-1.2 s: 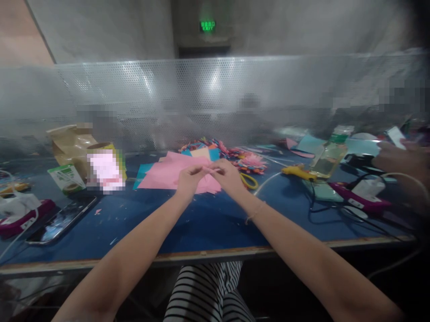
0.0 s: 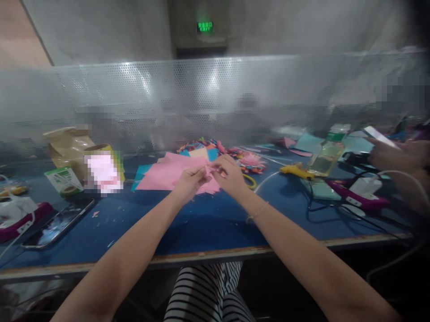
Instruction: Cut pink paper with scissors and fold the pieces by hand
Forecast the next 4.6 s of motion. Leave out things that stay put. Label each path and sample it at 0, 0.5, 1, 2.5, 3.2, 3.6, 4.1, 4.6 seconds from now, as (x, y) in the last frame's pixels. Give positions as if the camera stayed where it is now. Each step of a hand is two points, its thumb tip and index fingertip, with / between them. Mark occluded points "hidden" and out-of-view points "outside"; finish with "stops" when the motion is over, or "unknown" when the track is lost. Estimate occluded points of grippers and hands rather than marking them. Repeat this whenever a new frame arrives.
left hand: (206, 170)/(210, 172) (208, 171)/(212, 172) (208, 170)/(212, 169) (204, 171)/(201, 165) (204, 169)/(202, 170) (203, 170)/(203, 172) (204, 168)/(202, 172) (206, 172)/(200, 175)
right hand: (215, 171)/(211, 170) (217, 171)/(210, 170) (213, 171)/(206, 169) (206, 170)/(205, 168) (205, 171)/(205, 173) (204, 172)/(206, 174) (205, 172)/(208, 173) (207, 169)/(207, 172)

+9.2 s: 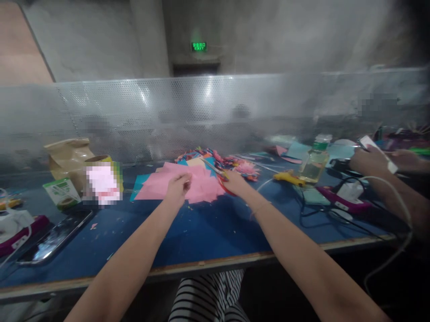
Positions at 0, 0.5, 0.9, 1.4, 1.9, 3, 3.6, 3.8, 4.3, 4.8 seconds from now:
red-handled scissors: (220, 178) (229, 182) (238, 187) stops
small folded pink paper piece: (191, 180) (195, 179) (201, 182) stops
left hand: (192, 174)/(189, 175) (195, 178)/(193, 176) (202, 185)/(201, 181) (204, 185)/(201, 181) (201, 181)/(202, 184) stops

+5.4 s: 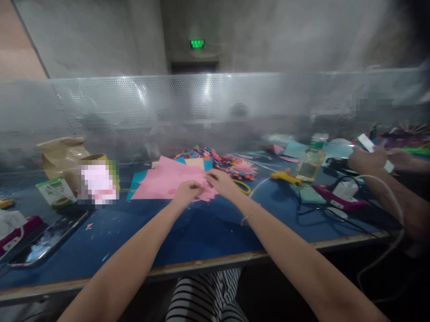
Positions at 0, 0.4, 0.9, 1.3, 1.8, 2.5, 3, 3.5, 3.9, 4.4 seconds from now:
left hand: (203, 190)/(201, 190) (202, 185)/(196, 185) (205, 185)/(202, 185) (205, 187)/(202, 188) (204, 188)/(203, 189) (204, 189)/(202, 190) (204, 186)/(201, 188) (202, 188)/(200, 188) (202, 184)/(200, 186) (197, 175)/(200, 185)

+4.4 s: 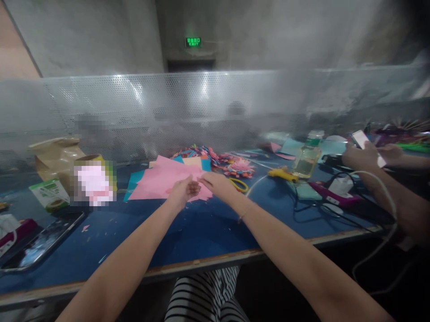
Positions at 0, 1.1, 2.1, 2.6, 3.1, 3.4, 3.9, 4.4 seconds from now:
left hand: (194, 174)/(197, 184) (200, 184)/(196, 181) stops

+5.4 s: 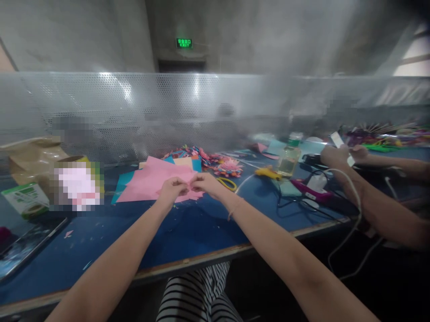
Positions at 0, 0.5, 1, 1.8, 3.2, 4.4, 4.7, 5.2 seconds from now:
right hand: (191, 186)/(191, 184) (191, 186)/(189, 184) (191, 187)/(189, 185) (189, 182)/(190, 184) (192, 182)/(189, 184) (205, 176)/(201, 176) (205, 175)/(200, 170) (193, 179)/(192, 173)

